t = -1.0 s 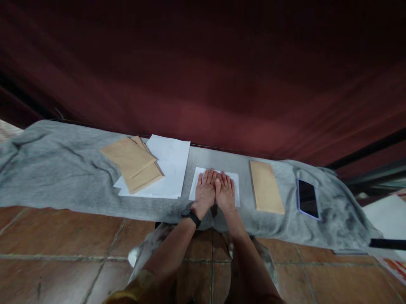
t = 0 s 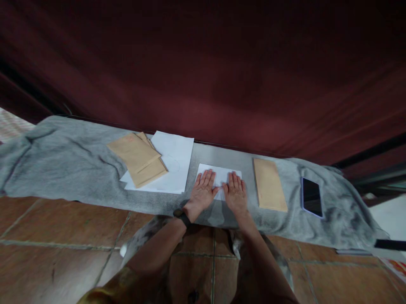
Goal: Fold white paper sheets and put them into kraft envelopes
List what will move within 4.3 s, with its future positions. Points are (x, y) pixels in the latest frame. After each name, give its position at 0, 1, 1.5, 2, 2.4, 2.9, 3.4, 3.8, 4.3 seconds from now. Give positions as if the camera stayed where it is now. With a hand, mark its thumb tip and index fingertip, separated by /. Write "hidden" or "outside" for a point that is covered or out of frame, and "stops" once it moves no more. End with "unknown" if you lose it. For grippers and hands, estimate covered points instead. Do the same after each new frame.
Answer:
left hand: (218, 187)/(214, 174) (223, 198)/(224, 184) (232, 217)/(228, 195) (231, 229)/(229, 203) (222, 229)/(228, 207) (217, 194)/(217, 182) (209, 188)/(204, 175) (202, 179)/(202, 169) (205, 182)/(205, 179)
right hand: (225, 185)/(230, 175) (222, 186)/(221, 177) (220, 184)/(217, 176) (218, 179)/(219, 170) (218, 178)/(220, 169) (219, 182)/(221, 171) (224, 183)/(229, 173) (237, 184)/(243, 176) (241, 183)/(242, 176)

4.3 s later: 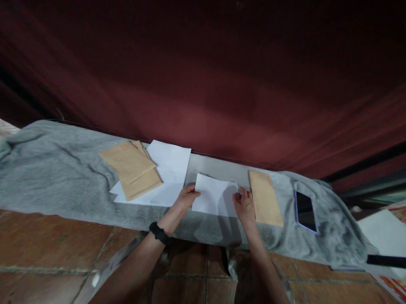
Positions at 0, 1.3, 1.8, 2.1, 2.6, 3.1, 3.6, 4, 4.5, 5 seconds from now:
folded white paper sheet: (216, 195) (219, 185) (217, 194) stops
left hand: (202, 195)/(201, 191) (206, 195)/(205, 184) (195, 195)/(195, 176) (195, 195)/(200, 182) (214, 197)/(217, 187) (211, 193)/(215, 181) (210, 191)/(205, 179) (209, 193)/(201, 180) (206, 194)/(202, 182) (214, 212)/(215, 199)
right hand: (238, 196)/(238, 188) (236, 193)/(235, 192) (239, 209)/(238, 199) (240, 209)/(237, 200) (224, 192)/(220, 186) (217, 188)/(217, 181) (222, 192)/(227, 182) (228, 196)/(235, 186) (235, 198)/(240, 188) (220, 201)/(221, 190)

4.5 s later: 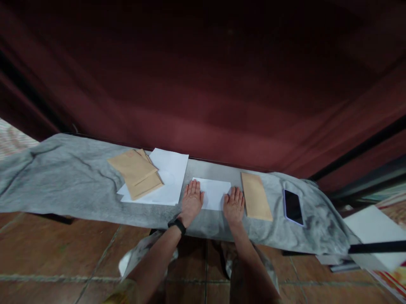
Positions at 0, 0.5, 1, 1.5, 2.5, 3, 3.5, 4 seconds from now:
left hand: (202, 194)/(199, 184) (209, 210)/(211, 198) (205, 209)/(208, 201) (205, 209)/(207, 201) (207, 208)/(207, 198) (206, 209)/(207, 199) (202, 211)/(206, 203) (200, 218)/(206, 208)
right hand: (229, 196)/(233, 188) (215, 200)/(216, 191) (216, 201)/(217, 191) (216, 202)/(217, 192) (218, 201)/(220, 191) (231, 203)/(232, 195) (232, 207)/(231, 203) (229, 210)/(227, 213)

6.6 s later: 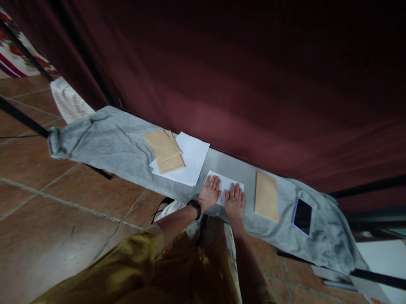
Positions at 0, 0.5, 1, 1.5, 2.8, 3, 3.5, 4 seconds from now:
left hand: (219, 192)/(219, 181) (220, 193)/(221, 184) (220, 195)/(225, 187) (229, 192)/(229, 181) (218, 190)/(217, 179) (217, 190)/(217, 179) (218, 191)/(216, 180) (221, 202)/(222, 190)
right hand: (228, 194)/(233, 185) (230, 204)/(238, 195) (231, 204)/(238, 195) (231, 203)/(238, 194) (229, 189)/(235, 182) (231, 193)/(239, 186) (233, 205)/(241, 197) (232, 206)/(240, 197)

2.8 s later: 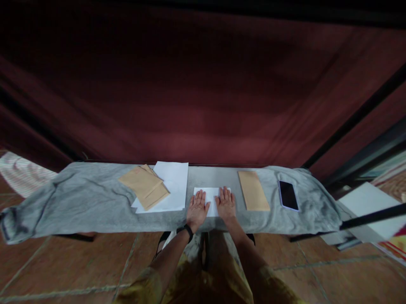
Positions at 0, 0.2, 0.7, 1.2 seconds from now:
left hand: (208, 204)/(205, 193) (208, 204)/(204, 193) (208, 204)/(204, 195) (214, 214)/(212, 202)
right hand: (218, 198)/(221, 189) (221, 201)/(226, 191) (226, 212)/(230, 201) (225, 213)/(230, 202)

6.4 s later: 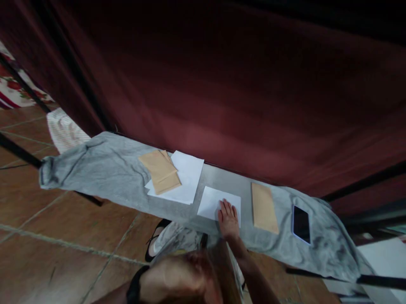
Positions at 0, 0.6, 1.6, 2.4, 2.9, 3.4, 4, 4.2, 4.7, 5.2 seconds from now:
left hand: (214, 257)/(224, 276) (219, 201)/(220, 192) (220, 210)/(219, 198) (215, 207)/(213, 195) (215, 208)/(213, 196) (216, 202)/(219, 193) (214, 202)/(211, 190) (211, 207)/(209, 195) (199, 215)/(204, 209) (204, 206)/(208, 207)
right hand: (219, 212)/(218, 201) (220, 203)/(220, 193) (226, 216)/(229, 205) (226, 209)/(231, 200) (233, 215)/(239, 206) (220, 200)/(221, 193) (229, 207)/(235, 199) (231, 212)/(237, 203) (231, 223)/(234, 211) (231, 220)/(228, 209)

